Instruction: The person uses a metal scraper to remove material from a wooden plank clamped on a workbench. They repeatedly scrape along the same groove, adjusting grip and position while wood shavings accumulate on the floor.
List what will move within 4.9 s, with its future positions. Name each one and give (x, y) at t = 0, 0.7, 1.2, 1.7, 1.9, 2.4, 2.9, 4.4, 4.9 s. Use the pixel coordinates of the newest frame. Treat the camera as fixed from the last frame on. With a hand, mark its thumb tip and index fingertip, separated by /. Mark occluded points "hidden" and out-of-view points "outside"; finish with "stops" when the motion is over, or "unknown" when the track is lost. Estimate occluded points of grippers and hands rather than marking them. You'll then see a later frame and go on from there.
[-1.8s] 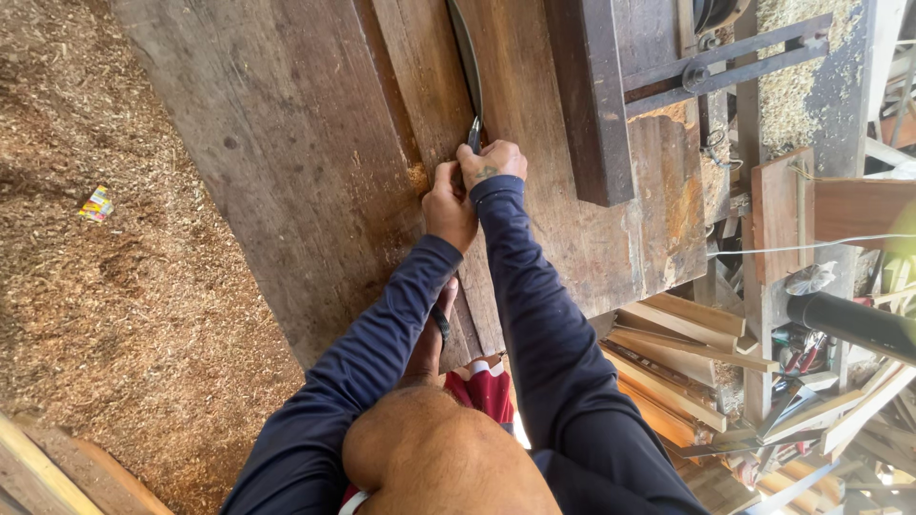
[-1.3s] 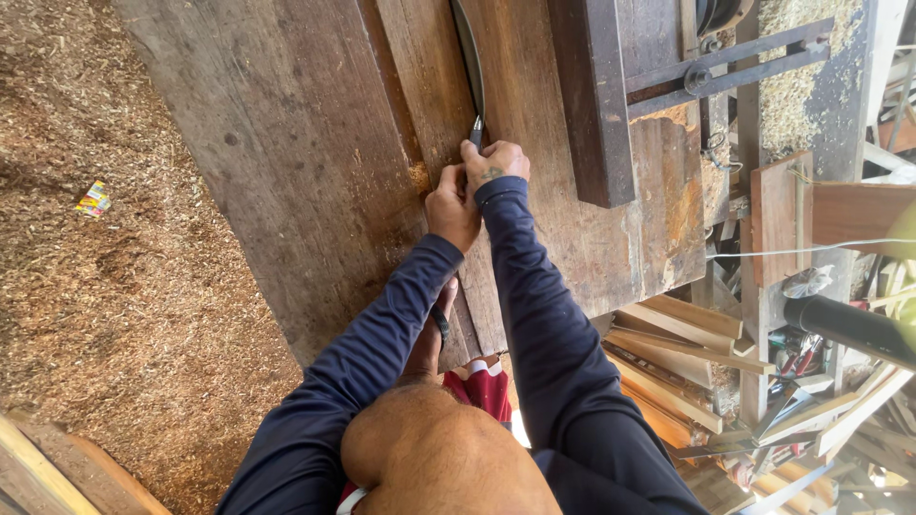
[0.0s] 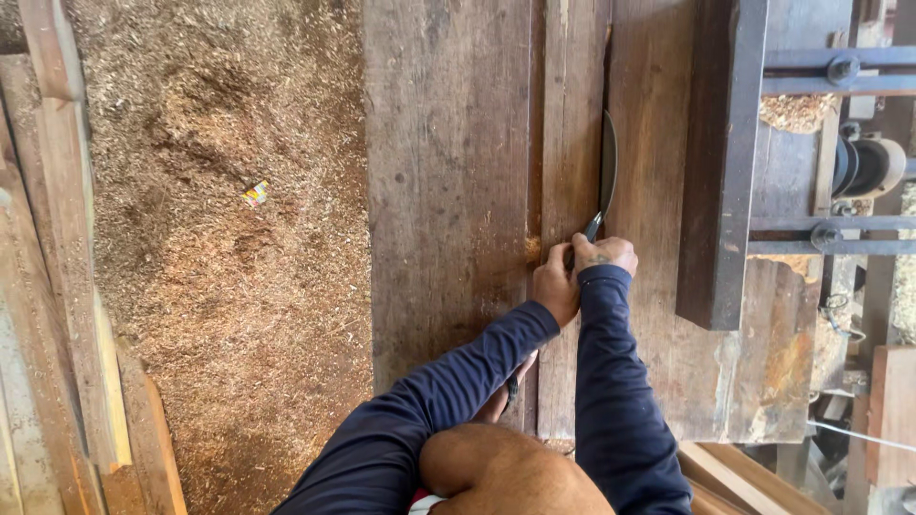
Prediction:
left hand: (580, 258)/(573, 249) (589, 263)/(583, 257) (597, 264)/(588, 258) (593, 262)/(583, 250) (595, 263)/(582, 256) (597, 264)/(584, 258) (601, 266)/(588, 255) (596, 258)/(584, 254) (596, 258)/(586, 255)

